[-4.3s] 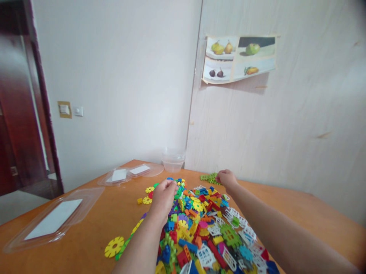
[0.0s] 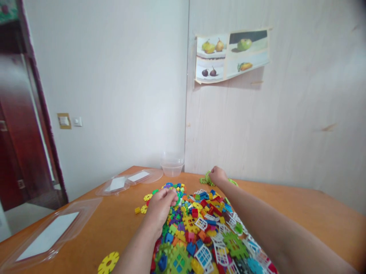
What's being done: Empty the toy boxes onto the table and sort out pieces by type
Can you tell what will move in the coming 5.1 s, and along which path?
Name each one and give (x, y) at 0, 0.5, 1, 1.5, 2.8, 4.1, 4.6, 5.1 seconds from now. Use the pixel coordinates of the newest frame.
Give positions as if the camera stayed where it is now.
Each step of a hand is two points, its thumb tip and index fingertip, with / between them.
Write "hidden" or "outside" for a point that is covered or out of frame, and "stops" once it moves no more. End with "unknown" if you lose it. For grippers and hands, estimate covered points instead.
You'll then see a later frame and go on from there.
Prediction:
light green waffle block: (179, 260) (179, 260) (179, 260) (179, 260) (179, 260) (179, 260) (179, 260) (184, 228)
left hand: (178, 189)/(177, 197) (178, 189)/(179, 197) (179, 191)/(180, 198) (180, 188)/(181, 196) (177, 186)/(179, 196) (180, 191)/(182, 197) (183, 193)/(184, 200) (187, 194)/(189, 203)
right hand: (210, 173)/(212, 174) (211, 175)/(213, 175) (195, 227)/(192, 225) (180, 265)/(166, 262) (212, 174)/(214, 174) (195, 269)/(180, 254) outside/(171, 257) (192, 238)/(182, 212)

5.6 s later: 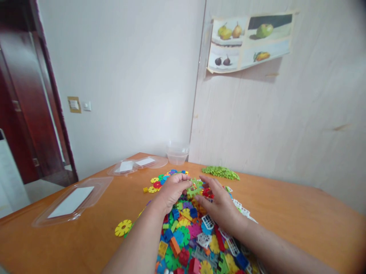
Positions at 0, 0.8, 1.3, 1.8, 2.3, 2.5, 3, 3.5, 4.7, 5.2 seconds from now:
light green waffle block: (196, 188) (218, 163) (219, 166) hidden hidden hidden hidden hidden hidden hidden
yellow waffle block: hidden hidden hidden hidden hidden hidden (178, 202) (184, 203) (213, 163) (205, 167)
left hand: (194, 183)/(193, 182) (190, 175)/(189, 179) (185, 174)/(185, 179) (180, 173)/(181, 178) (173, 175)/(175, 178) (177, 179)/(180, 180) (183, 174)/(184, 181) (187, 175)/(187, 183) (184, 172)/(186, 182) (183, 172)/(186, 182)
right hand: (198, 196)/(200, 179) (222, 161)/(224, 164) (222, 163)/(223, 164) (223, 164)/(223, 167) (211, 207)/(209, 193) (202, 210)/(202, 187) (190, 201)/(184, 186) (187, 206)/(191, 206) (214, 160)/(215, 162) (213, 162)/(215, 164)

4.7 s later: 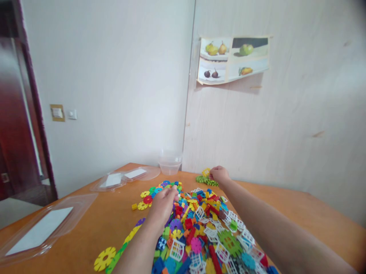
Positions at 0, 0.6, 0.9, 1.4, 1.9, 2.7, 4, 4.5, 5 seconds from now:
yellow waffle block: (206, 173) (199, 178) stops
light green waffle block: (230, 243) (230, 243) (230, 243) (227, 237) (208, 211) (196, 208) (206, 178) hidden hidden
left hand: (177, 185)/(179, 195) (176, 185)/(179, 196) (178, 186)/(180, 195) (185, 188)/(185, 197) (192, 194)/(191, 198) (193, 201)/(191, 198) (165, 182)/(165, 186) (164, 182)/(164, 185) (173, 185)/(173, 190)
right hand: (208, 169)/(209, 170) (207, 171)/(208, 172) (208, 186)/(212, 191) (235, 257)/(222, 229) (213, 211)/(216, 211) (202, 202)/(204, 207) (206, 168)/(207, 168) (213, 179)/(214, 180) outside

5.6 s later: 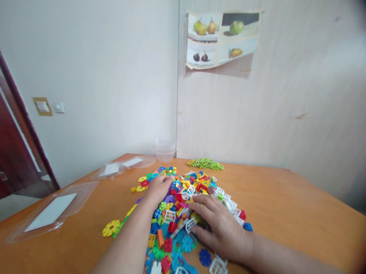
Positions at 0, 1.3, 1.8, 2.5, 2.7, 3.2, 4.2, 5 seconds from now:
light blue waffle block: hidden hidden hidden hidden hidden hidden (191, 173) (138, 158)
left hand: (174, 176)/(174, 181) (173, 174)/(174, 177) (175, 173)/(175, 177) (183, 176)/(185, 177) (187, 179)/(190, 179) (191, 180)/(193, 180) (187, 178)/(184, 183) (142, 162)/(141, 164)
right hand: (196, 233)/(188, 208) (183, 205)/(182, 193) (202, 181)/(201, 181) (203, 182)/(199, 181) (203, 183)/(199, 181) (210, 176)/(206, 178) (228, 175)/(224, 178) (226, 185)/(222, 190)

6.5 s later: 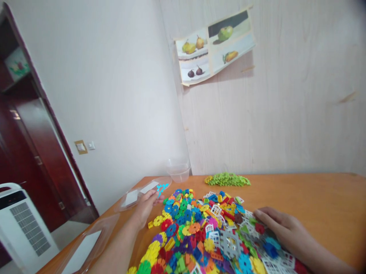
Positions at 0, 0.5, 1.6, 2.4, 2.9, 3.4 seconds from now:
light blue waffle block: (162, 188) (180, 182) (213, 196) (187, 183) (184, 190) hidden
left hand: (160, 192)/(162, 195) (179, 184)/(178, 185) (209, 198)/(208, 201) (184, 184)/(182, 188) (182, 190)/(179, 195) (198, 192)/(197, 193)

